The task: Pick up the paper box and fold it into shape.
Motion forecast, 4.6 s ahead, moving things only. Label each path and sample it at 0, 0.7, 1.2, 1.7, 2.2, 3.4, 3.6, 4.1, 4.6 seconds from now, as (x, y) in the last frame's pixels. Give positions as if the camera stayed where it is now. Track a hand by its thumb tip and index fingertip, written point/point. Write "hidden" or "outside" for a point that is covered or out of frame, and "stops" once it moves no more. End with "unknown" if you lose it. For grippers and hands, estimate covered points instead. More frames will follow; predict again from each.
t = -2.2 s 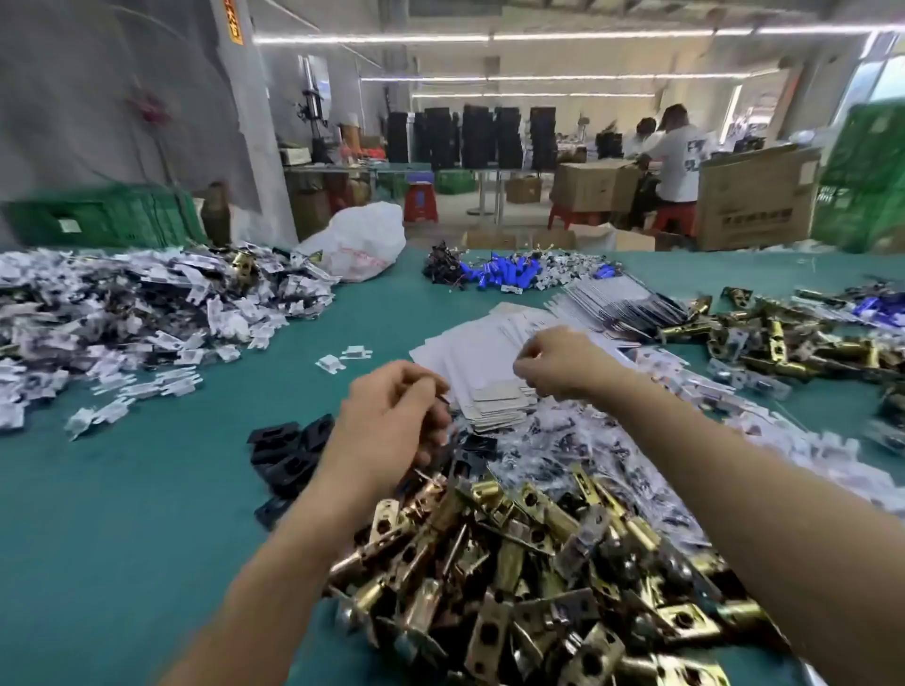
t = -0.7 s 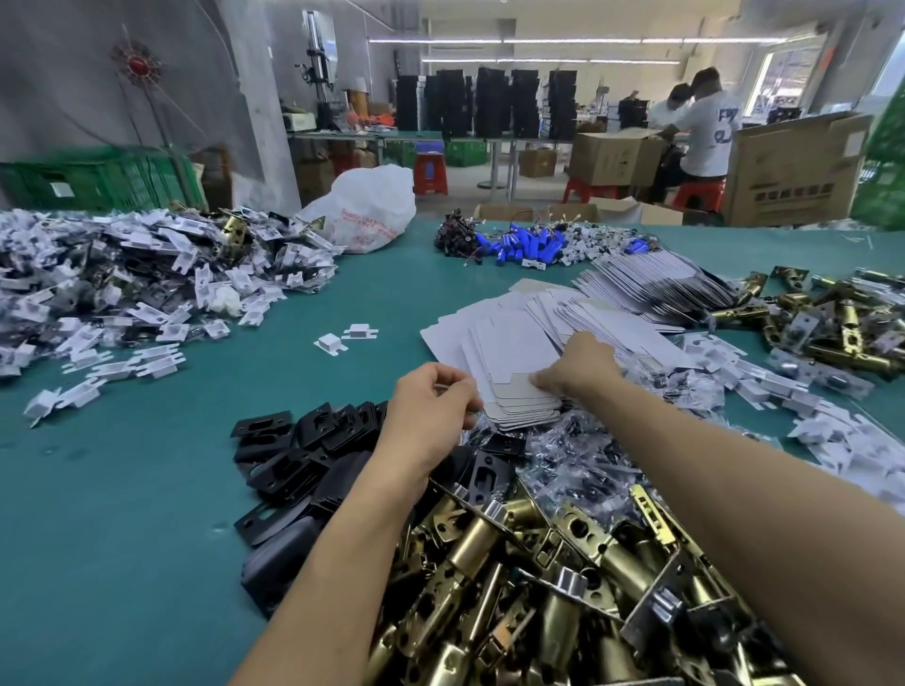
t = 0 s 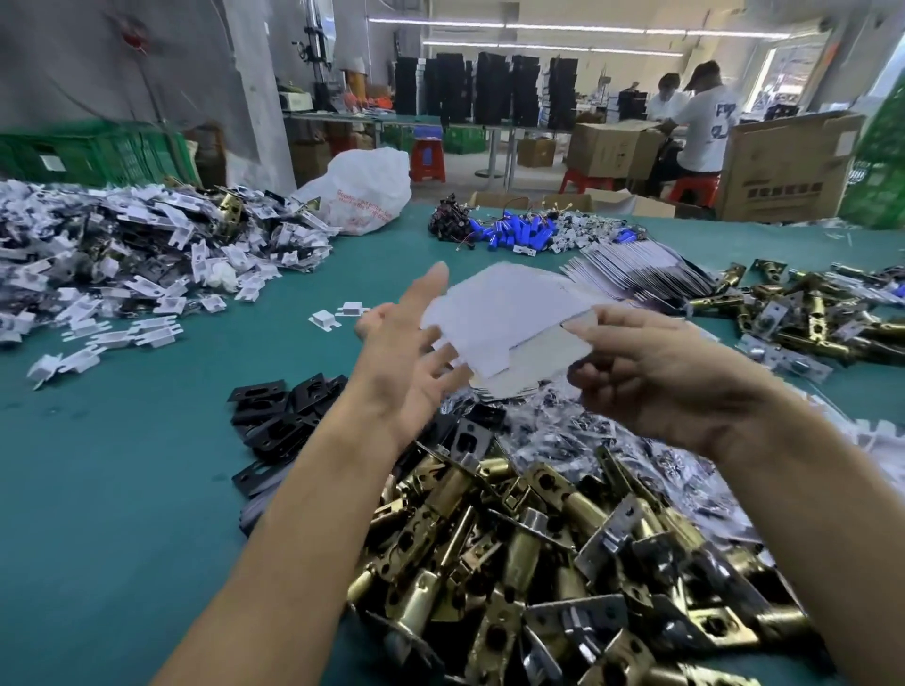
white paper box: (506, 322) (448, 359) (466, 372) (496, 360) (497, 276) (524, 345) (532, 345) (529, 344) (526, 333)
left hand: (460, 271)/(427, 299) (406, 248)/(473, 290) (452, 246)/(525, 329) (493, 251)/(437, 266) (563, 328)/(452, 197) (549, 389)/(515, 280) (550, 396)/(525, 283) (550, 390)/(520, 283) (553, 362)/(524, 277)
right hand: (560, 332)/(564, 339) (467, 463)/(481, 343) (466, 447)/(448, 350) (542, 370)/(494, 308) (520, 356)/(560, 257) (538, 336)/(543, 301) (549, 325)/(553, 307) (546, 330)/(547, 310) (532, 353)/(535, 294)

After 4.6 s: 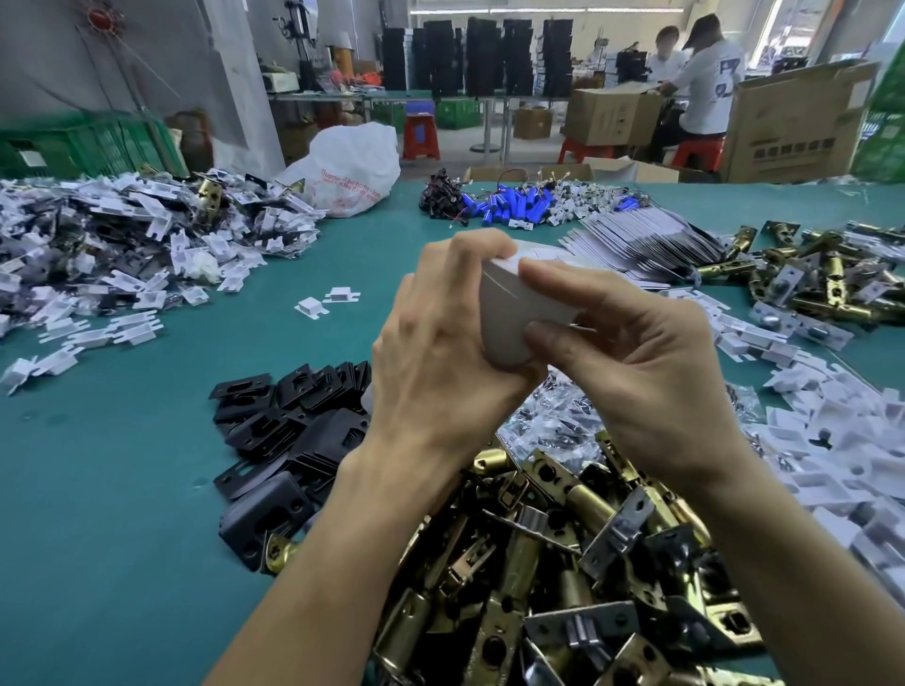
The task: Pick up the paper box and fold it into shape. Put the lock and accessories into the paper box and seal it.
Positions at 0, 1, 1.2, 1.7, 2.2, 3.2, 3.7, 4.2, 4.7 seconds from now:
white paper box: (516, 311) (549, 238) (508, 302) (392, 296) (402, 297) (482, 334) (456, 315) (461, 292) (485, 318)
brass door latch: (587, 505) (587, 505) (587, 505) (587, 505) (577, 489) (481, 208) hidden hidden hidden
left hand: (549, 343)/(511, 247) (549, 255)/(471, 240) (453, 213)/(523, 286) (464, 259)/(407, 248) (485, 328)/(426, 257) (493, 372)/(506, 331) (477, 330)/(476, 291) (511, 349)/(490, 292) (507, 352)/(505, 315)
right hand: (524, 335)/(524, 266) (589, 287)/(650, 208) (535, 352)/(546, 279) (524, 444)/(524, 424) (525, 472)/(520, 445) (481, 233)/(489, 169) (558, 267)/(554, 229) (788, 429)/(769, 426) (770, 419)/(754, 417)

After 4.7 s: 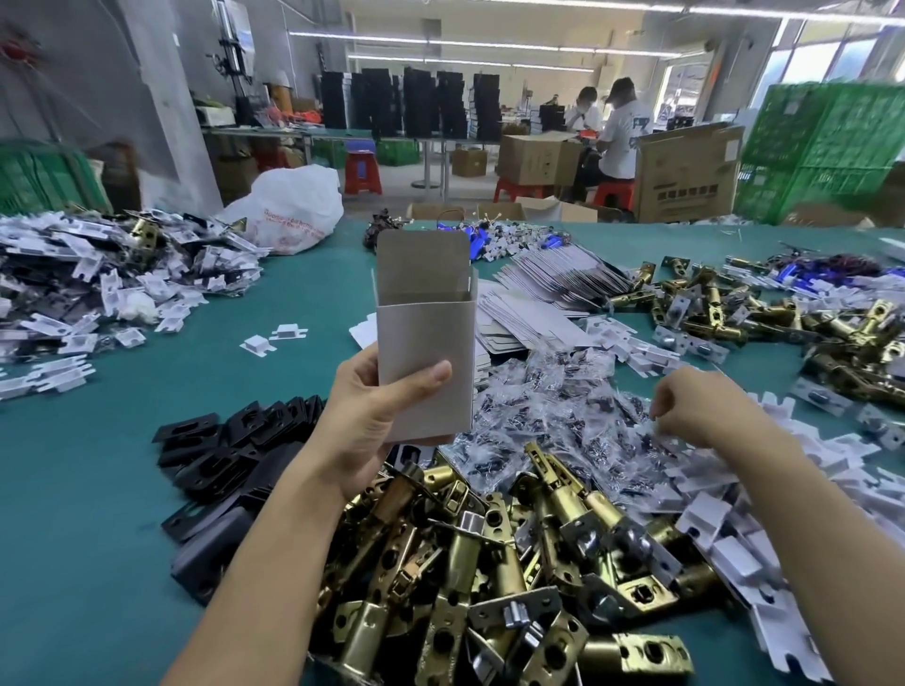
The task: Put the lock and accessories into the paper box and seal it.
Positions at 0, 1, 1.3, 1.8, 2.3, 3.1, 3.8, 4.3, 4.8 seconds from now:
white paper box: (426, 351) (407, 334) (427, 345) (412, 330) (421, 333) (325, 311) (398, 335) (422, 349) (405, 335)
white plastic insert: hidden (433, 251) (428, 262) (421, 279) hidden hidden hidden hidden hidden
black strike plate: hidden hidden hidden hidden hidden (411, 438) (484, 281) (432, 275) (408, 308)
left hand: (445, 379)/(443, 348) (451, 391)/(429, 359) (454, 397)/(442, 372) (449, 378)/(428, 351) (446, 384)/(432, 370) (359, 341)/(330, 325) (422, 390)/(405, 348) (435, 403)/(427, 358) (429, 384)/(412, 336)
right hand: (668, 424)/(656, 423) (417, 247)/(411, 242) (462, 266)/(449, 253) (418, 235)/(408, 239) (405, 277)/(448, 324) (418, 445)/(409, 429) (501, 285)/(497, 273) (446, 267)/(452, 257) (437, 271)/(446, 281)

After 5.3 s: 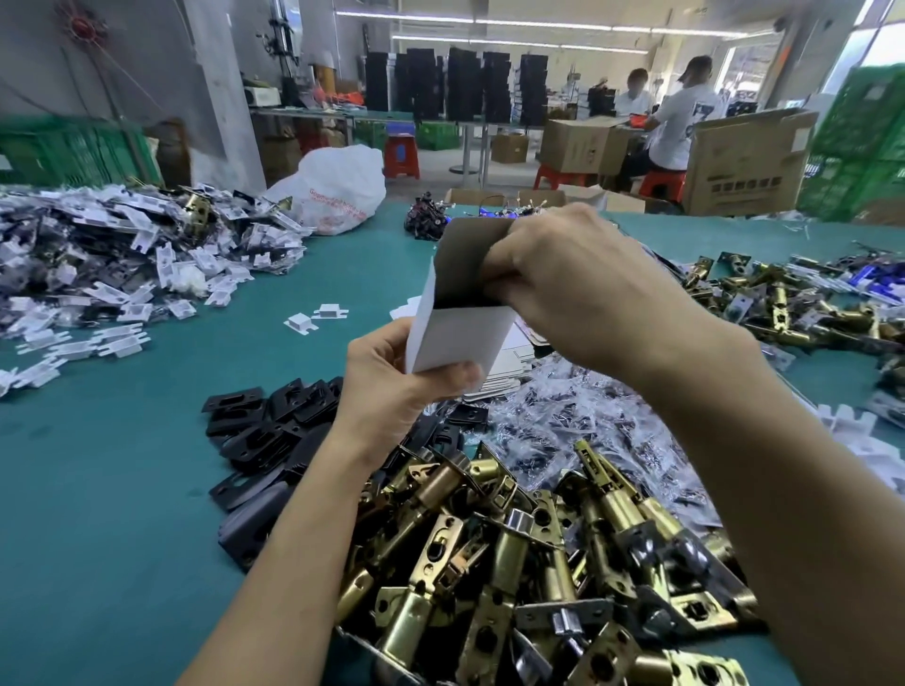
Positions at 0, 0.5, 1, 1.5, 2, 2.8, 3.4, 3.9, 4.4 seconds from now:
white paper box: (461, 322) (433, 313) (463, 337) (456, 347) (460, 348) (529, 379) (525, 387) (524, 389) (518, 392)
small clear bag of screws: hidden (567, 399) (540, 241) (435, 299) hidden hidden hidden hidden hidden
left hand: (476, 376)/(461, 330) (463, 353)/(435, 312) (479, 386)/(466, 339) (484, 389)/(470, 348) (487, 384)/(474, 340) (508, 333)/(480, 271) (535, 348)/(516, 313) (534, 351)/(472, 296) (502, 301)/(504, 297)
right hand: (500, 270)/(480, 279) (554, 413)/(556, 384) (544, 250)/(531, 236) (432, 294)/(440, 304) (464, 344)/(447, 314) (567, 367)/(547, 326) (578, 285)/(569, 242) (552, 328)/(540, 314) (528, 323)/(529, 322)

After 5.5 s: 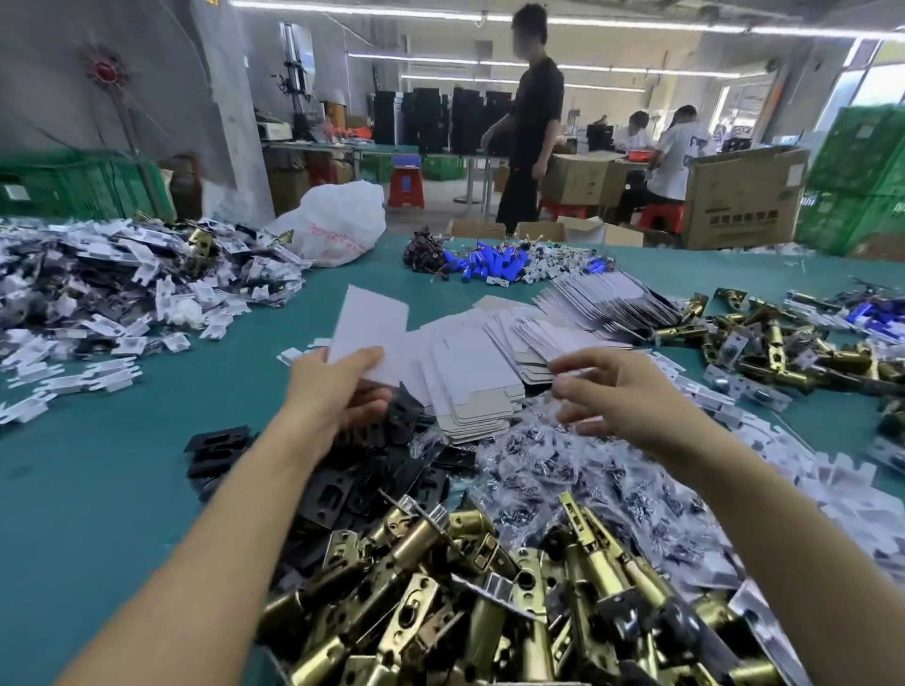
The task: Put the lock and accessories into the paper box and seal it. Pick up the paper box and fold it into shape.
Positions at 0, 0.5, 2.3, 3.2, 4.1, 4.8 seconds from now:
white paper box: (368, 335) (308, 368) (290, 385) stops
white paper box: (474, 368) (470, 366) (407, 399) (420, 375) (503, 355) (496, 379)
left hand: (379, 350)/(370, 360) (304, 367)/(274, 390) (348, 279)/(442, 316) (478, 341)/(373, 282) (528, 413)/(476, 351) (528, 426)/(479, 319)
right hand: (553, 385)/(546, 371) (493, 371)/(523, 388) (424, 475)/(420, 367) (505, 476)/(453, 389) (558, 329)/(593, 267) (513, 370)/(527, 347)

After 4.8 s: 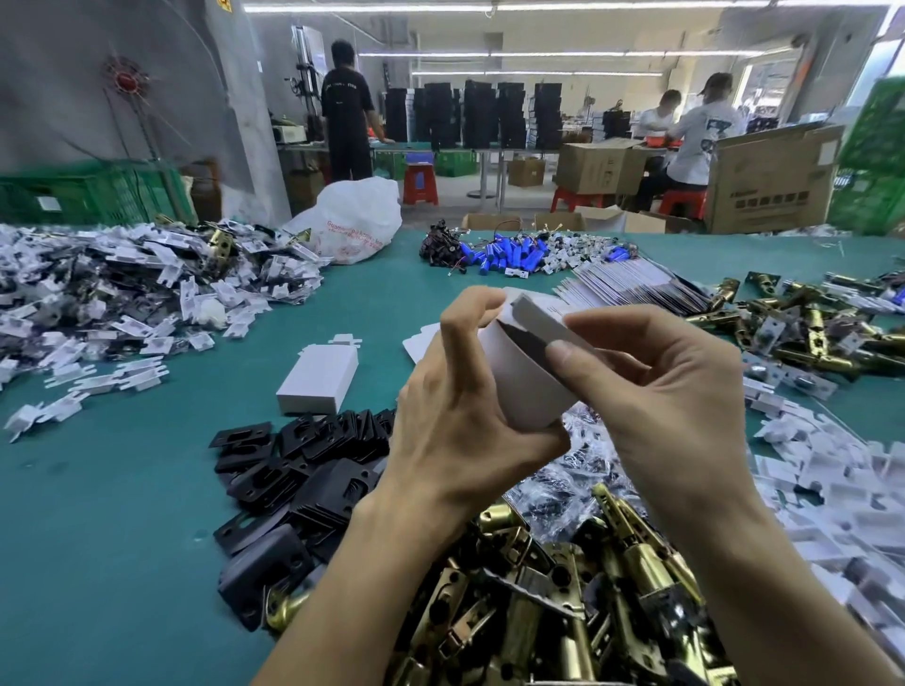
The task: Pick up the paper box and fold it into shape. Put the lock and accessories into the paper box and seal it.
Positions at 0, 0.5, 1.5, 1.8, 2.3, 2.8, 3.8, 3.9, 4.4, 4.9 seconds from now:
white paper box: (526, 365) (533, 368) (553, 263) (446, 324) (379, 271) (350, 270) (479, 416) (477, 414) (475, 397) (364, 306)
brass door latch: (439, 540) (439, 540) (439, 540) (439, 540) (439, 540) (427, 544) (479, 281) (464, 300) hidden hidden
left hand: (560, 414)/(507, 302) (567, 410)/(517, 300) (531, 276)/(528, 333) (512, 296)/(483, 304) (438, 294)/(369, 257) (421, 289)/(382, 269) (477, 434)/(534, 391) (477, 430)/(530, 393) (476, 424)/(523, 378) (384, 309)/(386, 299)
right hand: (545, 355)/(559, 329) (549, 353)/(548, 346) (613, 322)/(662, 244) (505, 421)/(489, 373) (457, 485)/(391, 463) (437, 512)/(405, 506) (473, 307)/(484, 224) (465, 327)/(458, 246) (474, 301)/(478, 313) (461, 435)/(444, 429)

